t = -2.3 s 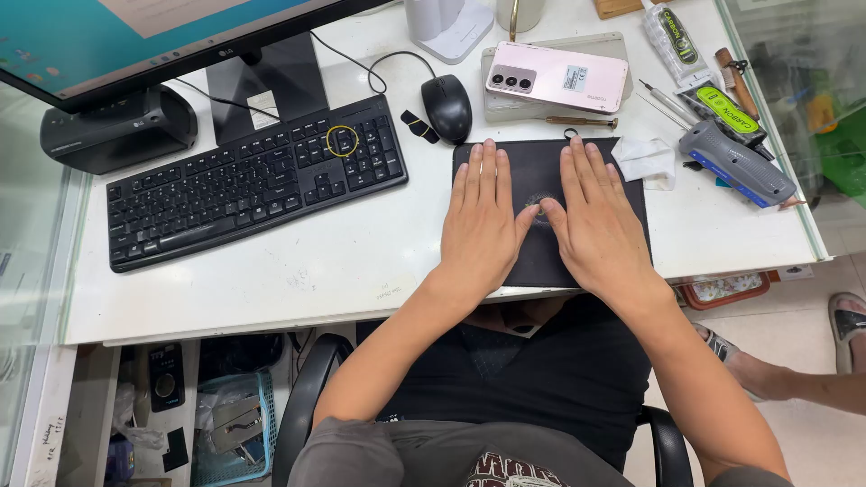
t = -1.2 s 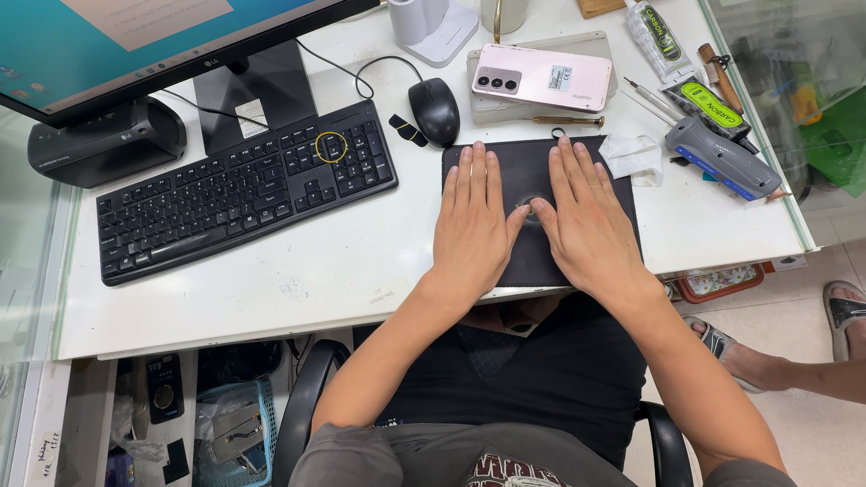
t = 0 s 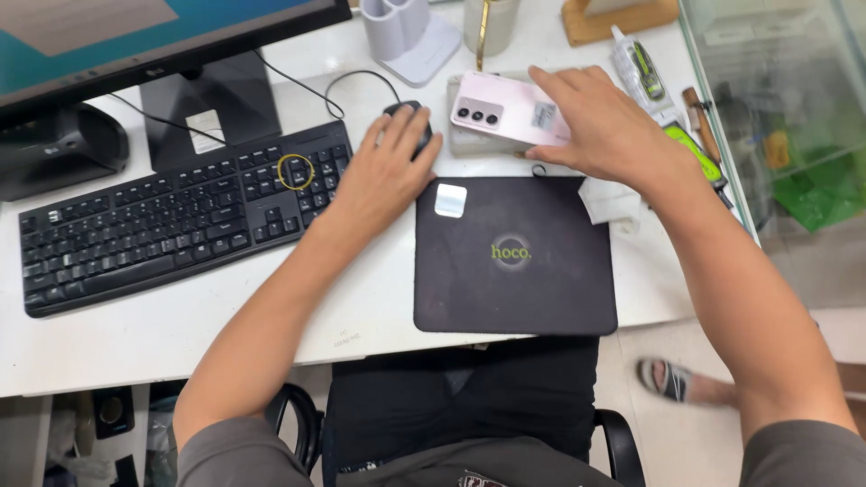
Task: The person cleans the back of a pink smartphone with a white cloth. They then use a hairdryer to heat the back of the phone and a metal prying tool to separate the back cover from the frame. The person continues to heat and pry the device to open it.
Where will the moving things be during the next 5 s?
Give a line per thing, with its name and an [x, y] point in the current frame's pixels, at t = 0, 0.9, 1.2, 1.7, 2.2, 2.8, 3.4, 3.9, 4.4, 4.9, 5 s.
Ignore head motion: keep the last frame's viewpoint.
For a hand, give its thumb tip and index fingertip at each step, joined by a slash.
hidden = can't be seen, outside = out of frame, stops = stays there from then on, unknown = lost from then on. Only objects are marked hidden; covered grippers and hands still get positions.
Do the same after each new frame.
pink smartphone: [514, 111] [478, 239] [461, 245] [462, 248] [470, 238] [481, 222] stops
thin square metal pry card: [451, 200] [451, 200] [460, 194] [467, 201] [511, 160] [496, 174] [479, 188] stops
left hand: [428, 176]/[433, 133] [456, 279]/[458, 199] [445, 286]/[443, 215] [447, 287]/[445, 211] [464, 277]/[454, 209] [472, 266]/[466, 202] stops
right hand: [534, 164]/[537, 73] [506, 272]/[481, 194] [484, 198]/[472, 177] [483, 223]/[458, 202] [508, 188]/[496, 152] [508, 197]/[505, 184] [502, 217]/[508, 208] [504, 217]/[509, 209] [508, 215]/[508, 201] [505, 218]/[502, 206] [503, 216]/[501, 206]

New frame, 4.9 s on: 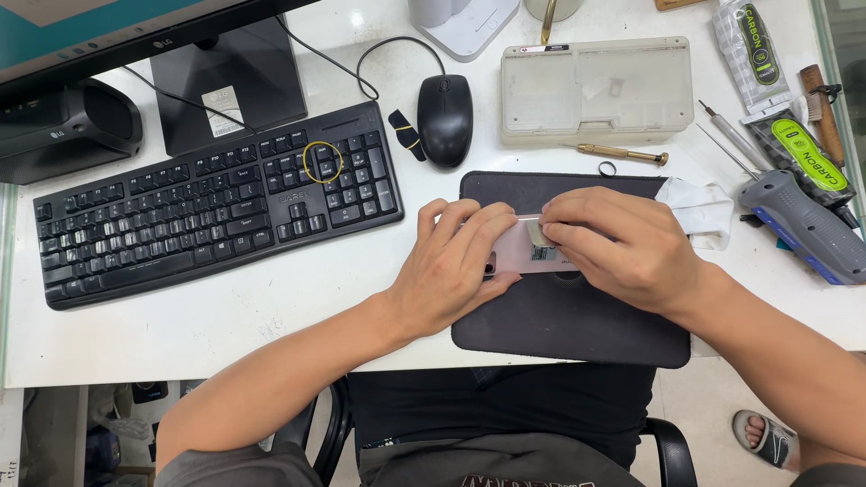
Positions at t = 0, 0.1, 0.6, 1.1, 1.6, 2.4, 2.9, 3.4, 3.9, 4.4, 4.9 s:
thin square metal pry card: [541, 234] [541, 232] [543, 227] [587, 201] [600, 192] [558, 236] [569, 229] [563, 227] [565, 222] [560, 225] [571, 214]
right hand: [554, 236]/[553, 226] [551, 234]/[553, 226] [551, 229]/[547, 216] [582, 217]/[571, 183] [598, 205]/[575, 169] [571, 240]/[575, 231] [589, 232]/[596, 227] [581, 230]/[591, 227] [582, 228]/[584, 221] [575, 230]/[580, 225] [567, 221]/[571, 207]

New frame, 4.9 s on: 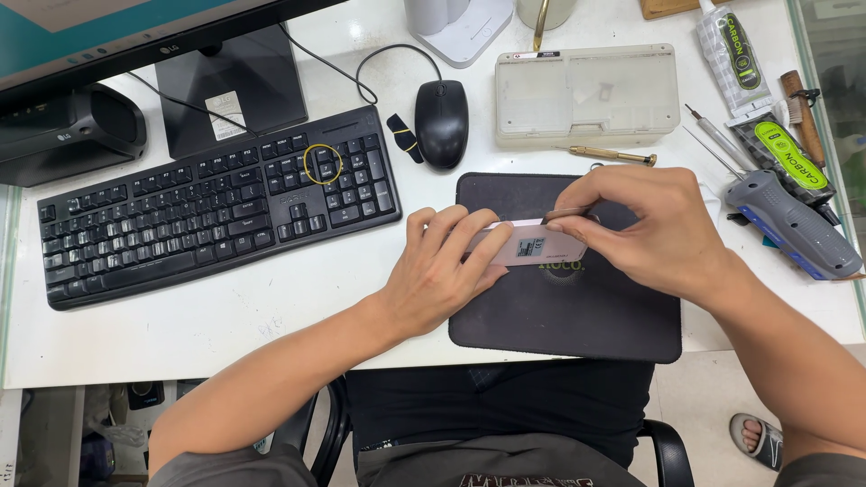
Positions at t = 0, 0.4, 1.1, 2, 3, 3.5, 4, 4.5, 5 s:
thin square metal pry card: [563, 215] [562, 211] [564, 204] [557, 211] [592, 205] [578, 224] [565, 242] stops
left hand: [498, 274]/[505, 225] [499, 272]/[510, 226] [487, 263]/[523, 237] [494, 265]/[518, 230] [495, 261]/[511, 214] [497, 252]/[558, 234] [501, 259]/[516, 206] stops
right hand: [560, 223]/[563, 209] [556, 221]/[563, 206] [554, 226]/[555, 213] [551, 231]/[554, 218] [585, 206]/[567, 175] [596, 208]/[596, 192] [578, 238]/[582, 233] stops

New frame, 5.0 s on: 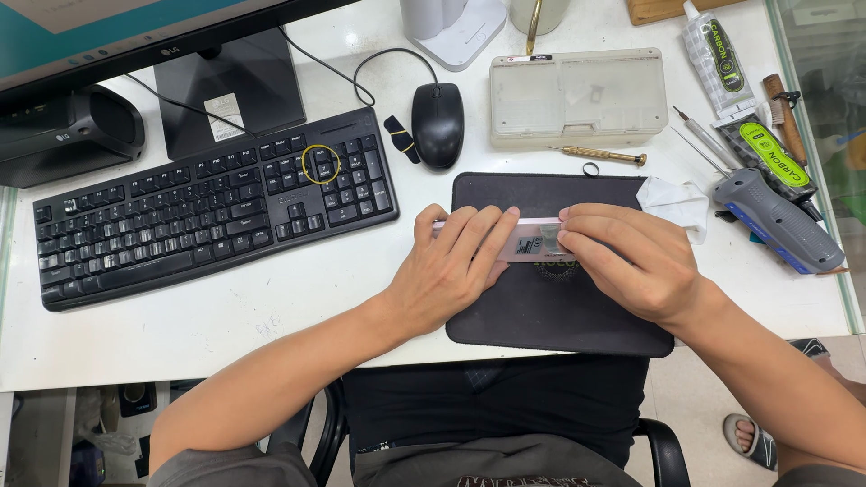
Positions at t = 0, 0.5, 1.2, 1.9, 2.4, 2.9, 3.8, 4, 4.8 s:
thin square metal pry card: [552, 239] [552, 238] [559, 218] stops
black plastic pry tool with yellow band: [402, 139] [402, 139] [402, 139] [402, 139] [402, 139] [398, 149] [407, 163] [409, 166] [396, 155]
black wired computer mouse: [437, 126] [437, 126] [437, 126] [437, 126] [435, 102] [434, 85] [429, 87] [429, 86] [437, 88]
left hand: [497, 263]/[509, 212] [498, 261]/[511, 213] [498, 257]/[535, 241] stops
right hand: [570, 239]/[570, 230] [566, 237]/[566, 227] [559, 237]/[546, 203] [455, 159]/[446, 138] [425, 154]/[394, 130] [427, 162]/[403, 140] [437, 152]/[407, 156] [436, 157]/[405, 156] [410, 159]/[404, 156]

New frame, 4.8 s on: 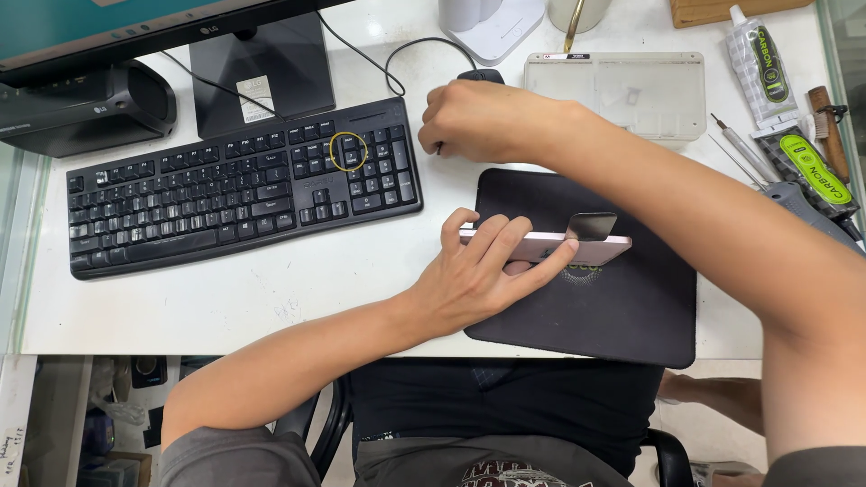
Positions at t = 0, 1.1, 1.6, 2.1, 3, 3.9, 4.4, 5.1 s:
thin square metal pry card: [591, 226] [592, 223] [593, 225] [587, 228] [592, 227] [554, 203] stops
black plastic pry tool with yellow band: [438, 146] hidden hidden [587, 242] hidden hidden [598, 234] [599, 233]
black wired computer mouse: [480, 80] [491, 111] stops
left hand: [525, 258]/[571, 244] [526, 256]/[572, 251] [527, 252]/[574, 251] [528, 254]/[572, 251] [528, 262]/[555, 254] [527, 259]/[521, 224] [526, 253]/[512, 220] [527, 251]/[513, 218]
right hand: [444, 150]/[439, 147] [603, 253]/[590, 235] [599, 261]/[587, 240] [597, 271]/[586, 247] [603, 270]/[578, 245] [590, 253]/[574, 240] [578, 242]/[564, 226] [573, 238]/[562, 227]

